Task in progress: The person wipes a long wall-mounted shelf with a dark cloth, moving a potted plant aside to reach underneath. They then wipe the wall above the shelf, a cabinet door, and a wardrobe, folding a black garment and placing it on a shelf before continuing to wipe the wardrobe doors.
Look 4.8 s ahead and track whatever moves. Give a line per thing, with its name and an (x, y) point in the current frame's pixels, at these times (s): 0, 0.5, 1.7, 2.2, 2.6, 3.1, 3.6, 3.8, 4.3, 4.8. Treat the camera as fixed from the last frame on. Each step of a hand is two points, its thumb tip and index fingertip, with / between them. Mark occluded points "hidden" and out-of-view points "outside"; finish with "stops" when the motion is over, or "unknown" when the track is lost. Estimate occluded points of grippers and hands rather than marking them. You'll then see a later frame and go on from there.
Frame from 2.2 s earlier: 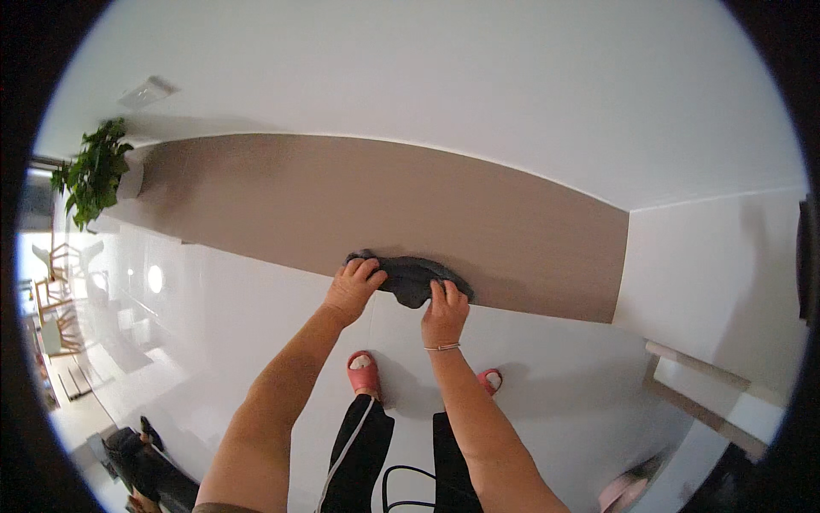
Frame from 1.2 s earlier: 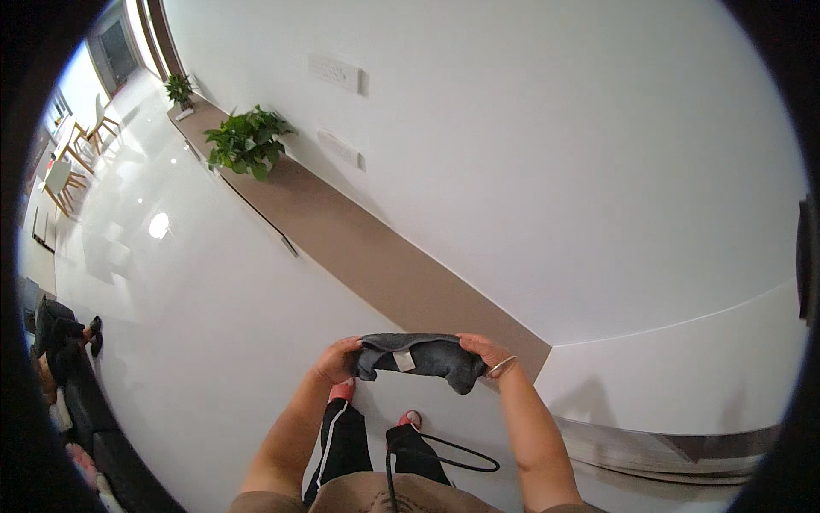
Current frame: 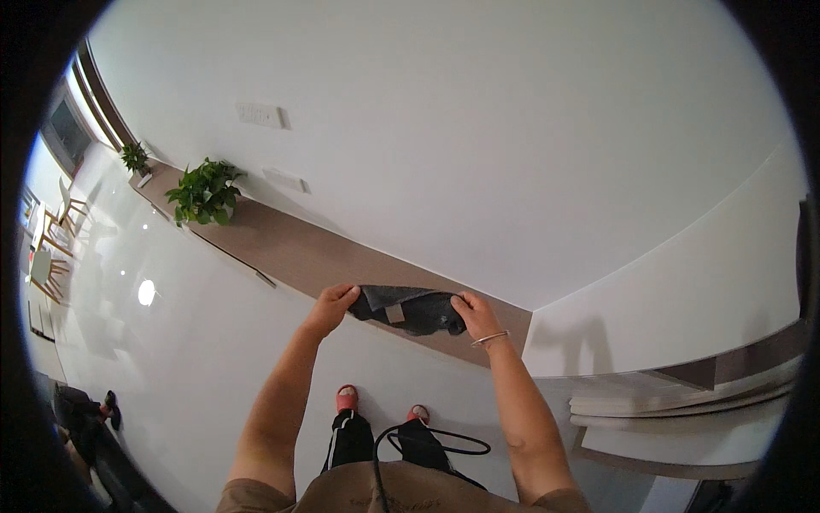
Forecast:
dark gray cleaning cloth: (406, 308) (391, 328) (561, 468) (637, 456) (677, 413) (678, 358) (675, 332) (675, 341) (690, 318) (687, 359)
left hand: (356, 289)/(363, 293) (341, 294)/(362, 300) (526, 429)/(527, 423) (641, 413)/(633, 412) (695, 360)/(688, 357) (663, 330)/(660, 318) (664, 357)/(665, 333) (670, 365)/(670, 339) (692, 337)/(690, 314) (673, 366)/(679, 354)
right hand: (452, 298)/(452, 305) (463, 316)/(443, 318) (586, 494)/(588, 489) (657, 472)/(653, 469) (697, 423)/(694, 421) (704, 358)/(704, 354) (676, 354)/(670, 338) (676, 360)/(671, 343) (689, 324)/(690, 313) (685, 373)/(691, 362)

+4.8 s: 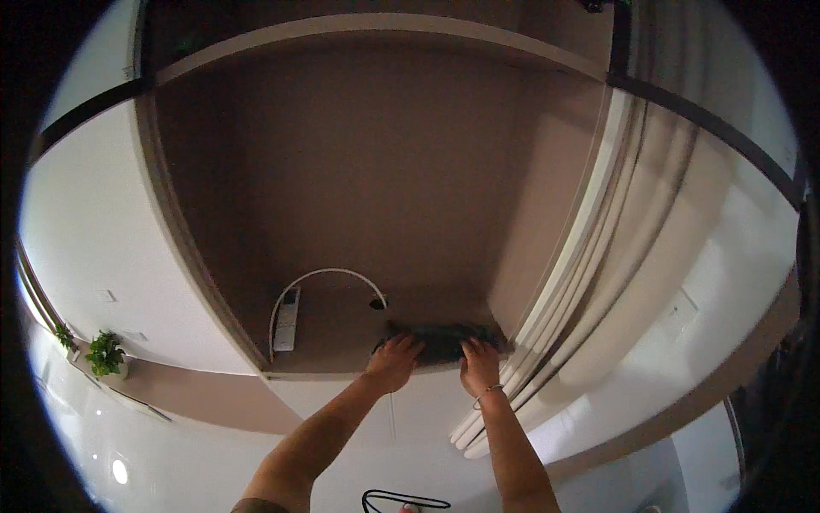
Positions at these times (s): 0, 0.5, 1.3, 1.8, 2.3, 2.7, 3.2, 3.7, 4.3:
dark gray cleaning cloth: (438, 341) (280, 410) (152, 448) (125, 432) (89, 417) (74, 411) (74, 373) (90, 346) (103, 320)
left hand: (406, 360)/(412, 343) (245, 419)/(253, 407) (128, 447)/(137, 447) (128, 440)/(128, 433) (87, 425)/(88, 421) (69, 411)/(71, 407) (70, 371)/(74, 370) (85, 344)/(89, 340) (101, 326)/(107, 325)
right hand: (455, 357)/(455, 340) (308, 409)/(307, 404) (159, 431)/(164, 432) (124, 427)/(128, 432) (89, 412)/(89, 412) (72, 403)/(76, 407) (73, 368)/(78, 369) (91, 342)/(100, 338) (102, 326)/(107, 312)

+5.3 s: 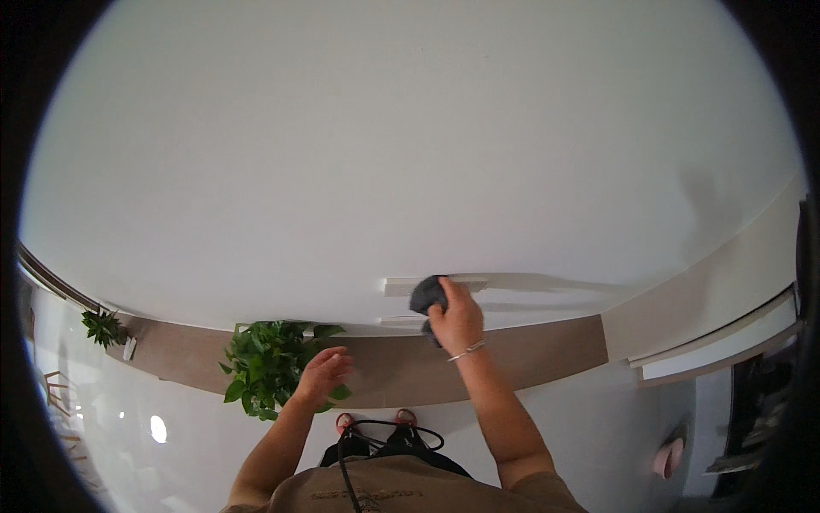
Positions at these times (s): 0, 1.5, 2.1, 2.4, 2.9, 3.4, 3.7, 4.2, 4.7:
dark gray cleaning cloth: (428, 298) (419, 345) (424, 308) (383, 300) (445, 305) (418, 346) (410, 335) (407, 330) (455, 334)
left hand: (336, 356)/(343, 351) (363, 324)/(368, 321) (366, 325)/(380, 305) (345, 317)/(341, 296) (406, 333)/(405, 314) (383, 357)/(392, 341) (380, 349)/(385, 332) (378, 345)/(381, 329) (426, 341)/(434, 324)
right hand: (440, 303)/(445, 279) (467, 355)/(470, 341) (474, 307)/(460, 294) (430, 297)/(417, 283) (485, 294)/(479, 281) (455, 347)/(446, 336) (444, 340)/(435, 327) (439, 330)/(430, 319) (481, 341)/(476, 330)

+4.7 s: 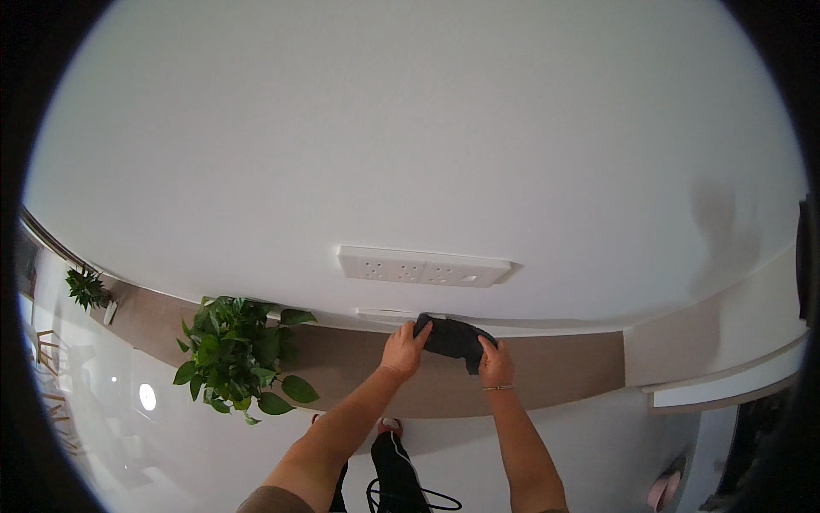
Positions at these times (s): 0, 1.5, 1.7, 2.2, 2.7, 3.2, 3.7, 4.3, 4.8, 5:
dark gray cleaning cloth: (454, 340) (411, 342) (423, 354) (268, 386) (110, 409) (77, 383) (64, 369) hidden hidden hidden
left hand: (416, 345)/(429, 324) (374, 360)/(378, 343) (378, 357)/(384, 339) (219, 395)/(219, 379) (98, 429)/(95, 420) (73, 407)/(73, 402) (60, 401)/(59, 398) unknown
right hand: (486, 352)/(481, 338) (453, 335)/(443, 320) (468, 347)/(459, 338) (318, 384)/(313, 360) (116, 375)/(120, 370) (69, 339)/(73, 335) (62, 331)/(62, 327) (34, 289)/(33, 285) unknown

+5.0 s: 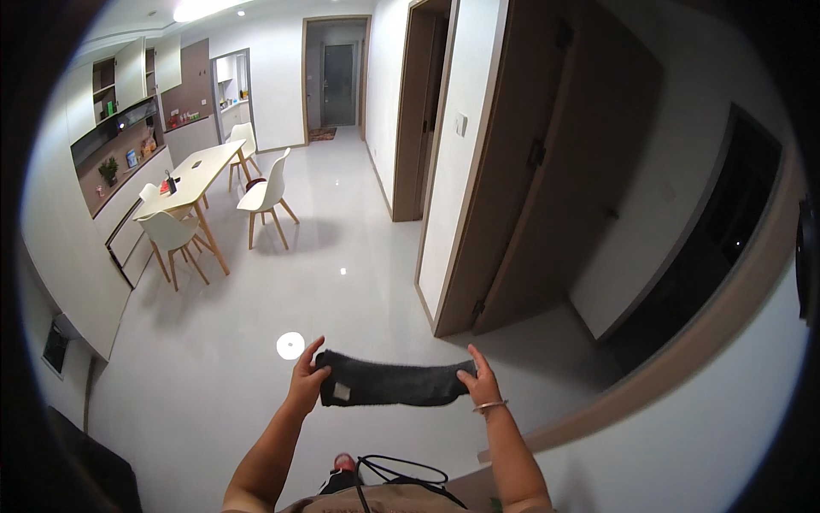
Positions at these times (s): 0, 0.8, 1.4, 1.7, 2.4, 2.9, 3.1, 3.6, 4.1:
dark gray cleaning cloth: (393, 383) (378, 222) (372, 182) (377, 166) (404, 149) (404, 139) (400, 134) (391, 125) (407, 92)
left hand: (329, 372)/(321, 338) (340, 221)/(344, 207) (338, 187)/(339, 181) (348, 164)/(349, 162) (386, 141)/(389, 140) (386, 132)/(387, 130) (381, 127)/(383, 126) (377, 115)/(377, 114) (389, 89)/(388, 86)
right hand: (461, 373)/(472, 344) (421, 230)/(424, 215) (404, 182)/(404, 177) (404, 171)/(406, 167) (424, 155)/(427, 155) (425, 142)/(426, 143) (422, 138)/(423, 137) (414, 130)/(414, 129) (432, 92)/(431, 90)

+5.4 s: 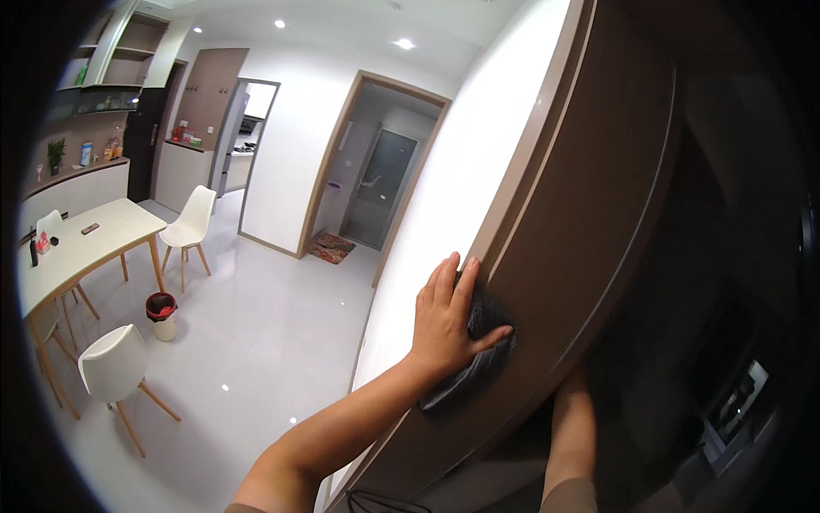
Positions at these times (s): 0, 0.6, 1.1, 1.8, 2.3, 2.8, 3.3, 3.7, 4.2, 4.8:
dark gray cleaning cloth: (477, 344) (479, 358) (475, 364) (476, 364) (482, 357) (501, 344) (523, 293) (598, 165) (435, 423) (553, 272)
left hand: (502, 329)/(474, 260) (493, 325)/(461, 259) (487, 320)/(456, 259) (487, 323)/(453, 261) (493, 317)/(465, 264) (464, 333)/(468, 327) (494, 297)/(513, 266) (563, 168)/(583, 144) (404, 430)/(418, 423) (510, 292)/(534, 267)
right hand: (579, 317)/(558, 313) (555, 327)/(537, 322) (543, 325)/(526, 319) (542, 327)/(527, 321) (477, 402)/(489, 393) (542, 375)/(542, 366) (530, 343)/(549, 311) (610, 208)/(627, 175) (437, 445)/(450, 429) (565, 309)/(575, 282)

